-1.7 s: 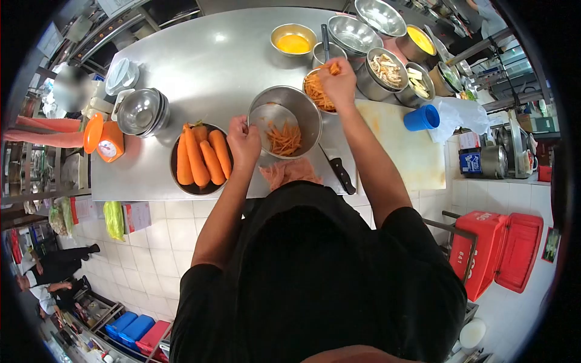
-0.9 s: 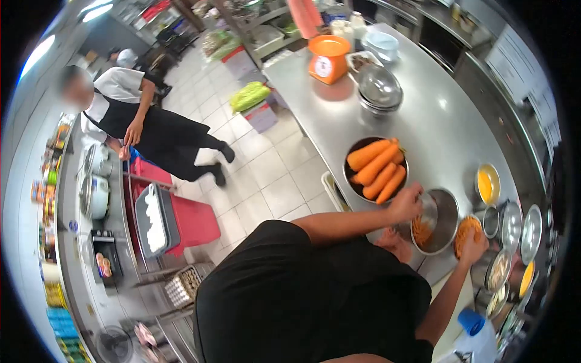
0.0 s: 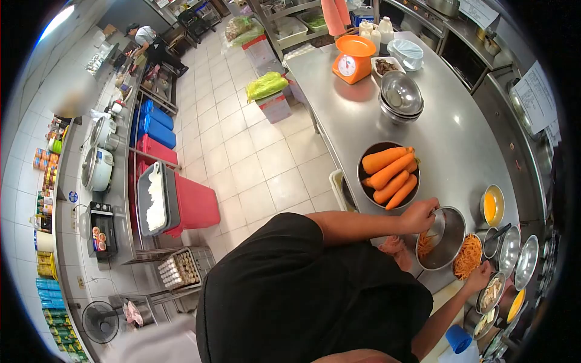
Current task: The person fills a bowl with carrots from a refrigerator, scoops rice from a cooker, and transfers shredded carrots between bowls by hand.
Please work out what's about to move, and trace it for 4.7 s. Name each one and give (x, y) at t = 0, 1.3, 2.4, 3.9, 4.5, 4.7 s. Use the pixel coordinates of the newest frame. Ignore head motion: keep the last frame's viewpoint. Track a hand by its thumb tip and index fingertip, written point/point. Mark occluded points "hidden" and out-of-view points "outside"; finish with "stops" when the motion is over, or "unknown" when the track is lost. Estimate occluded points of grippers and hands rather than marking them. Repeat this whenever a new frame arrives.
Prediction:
large steel pot: (440, 238) (441, 254) (443, 253) (437, 238) stops
handful of shredded carrots: (425, 245) (417, 248) hidden (467, 254) (471, 262) (470, 260)
left hand: (433, 216)/(436, 207) (442, 227)/(446, 225) (443, 229)/(448, 226) (434, 213)/(435, 205) (437, 211)/(438, 203) (439, 214)/(442, 207)
right hand: (483, 264)/(488, 261) (430, 242)/(434, 241) (416, 231)/(416, 230) (475, 256)/(478, 257) (477, 254)/(475, 255) (475, 259)/(475, 260)

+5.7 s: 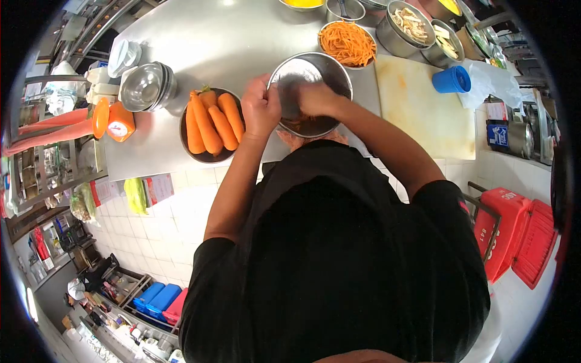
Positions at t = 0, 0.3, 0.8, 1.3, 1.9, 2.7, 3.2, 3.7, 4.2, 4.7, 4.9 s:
large steel pot: (310, 93) (311, 94) (305, 96) (314, 91) (299, 26) outside outside (286, 16) (270, 59) (276, 65) (275, 65)
left hand: (274, 84)/(273, 77) (276, 86)/(275, 79) (272, 89)/(271, 82) (278, 84)/(278, 77) (263, 22)/(259, 14) outside outside (247, 13)/(245, 6) (233, 56)/(230, 50) (239, 61)/(237, 57) (238, 62)/(235, 58)
right hand: (306, 102)/(305, 99) (290, 98)/(286, 88) (311, 99)/(309, 94) (277, 109)/(274, 101) (277, 51)/(283, 44) (317, 25)/(317, 25) (346, 31)/(346, 28) (340, 63)/(338, 54) (389, 53)/(389, 52) (375, 48)/(378, 43) (376, 48)/(380, 45)

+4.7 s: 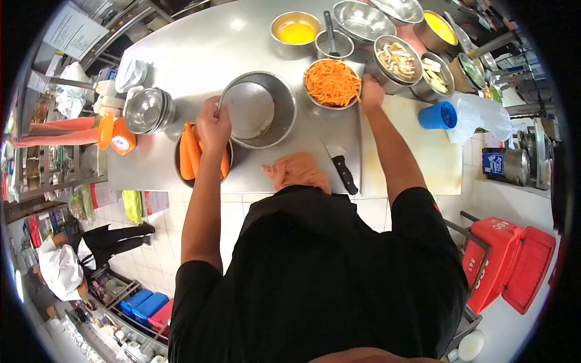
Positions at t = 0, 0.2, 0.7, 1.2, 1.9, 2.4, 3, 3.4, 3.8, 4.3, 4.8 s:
large steel pot: (257, 110) (256, 110) (256, 109) (258, 109) (260, 118) (271, 129) (264, 137) (267, 142) (270, 148) (263, 142) (270, 131)
pink cloth: (297, 172) (297, 172) (297, 172) (307, 170) (282, 109) (275, 129) (323, 164) (287, 121) (330, 152) (310, 147) (317, 192)
left hand: (224, 106)/(222, 101) (223, 105)/(221, 101) (222, 104)/(219, 99) (220, 104)/(217, 99) (222, 119)/(220, 107) (234, 128)/(233, 116) (225, 136)/(223, 126) (229, 138)/(230, 128) (227, 144)/(228, 136) (222, 145)/(220, 135) (235, 145)/(231, 134)
right hand: (363, 86)/(366, 81) (363, 86)/(367, 83) (341, 87)/(343, 81) (305, 166)/(300, 159) (255, 136)/(255, 134) (258, 139)/(269, 126) (302, 182)/(303, 179) (291, 130)/(298, 115) (333, 161)/(336, 145) (322, 165)/(322, 153) (324, 209)/(323, 190)

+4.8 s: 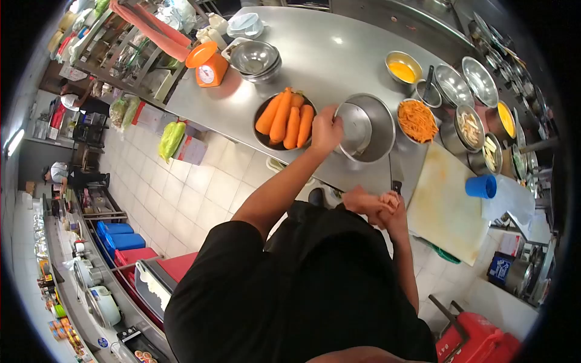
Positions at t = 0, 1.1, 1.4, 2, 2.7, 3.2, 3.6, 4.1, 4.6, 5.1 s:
large steel pot: (363, 128) (377, 134) stops
pink cloth: (368, 202) (368, 178) stops
left hand: (338, 119)/(339, 109) (253, 198)/(256, 197) (220, 203)/(223, 204) (200, 212)/(202, 212) (176, 177)/(178, 178) (170, 171)/(172, 172) (178, 180)/(179, 182) (179, 167)/(182, 168) (193, 169)/(195, 169) (207, 180)/(209, 180)
right hand: (380, 211)/(385, 195) (345, 186)/(348, 189) (293, 171)/(295, 170) (209, 75)/(212, 75) (215, 75)/(219, 74) (230, 52)/(234, 53) (229, 54)/(233, 52) (201, 51)/(203, 49) (77, 125)/(80, 123) (184, 156)/(188, 159)

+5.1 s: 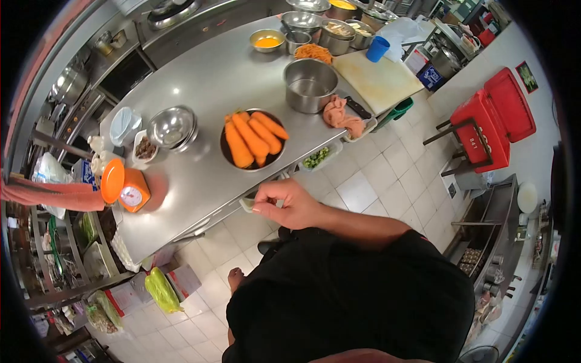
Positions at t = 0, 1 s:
left hand: (239, 267)/(239, 266) (152, 164)/(154, 166)
right hand: (258, 211)/(263, 210) (384, 201)/(387, 201)

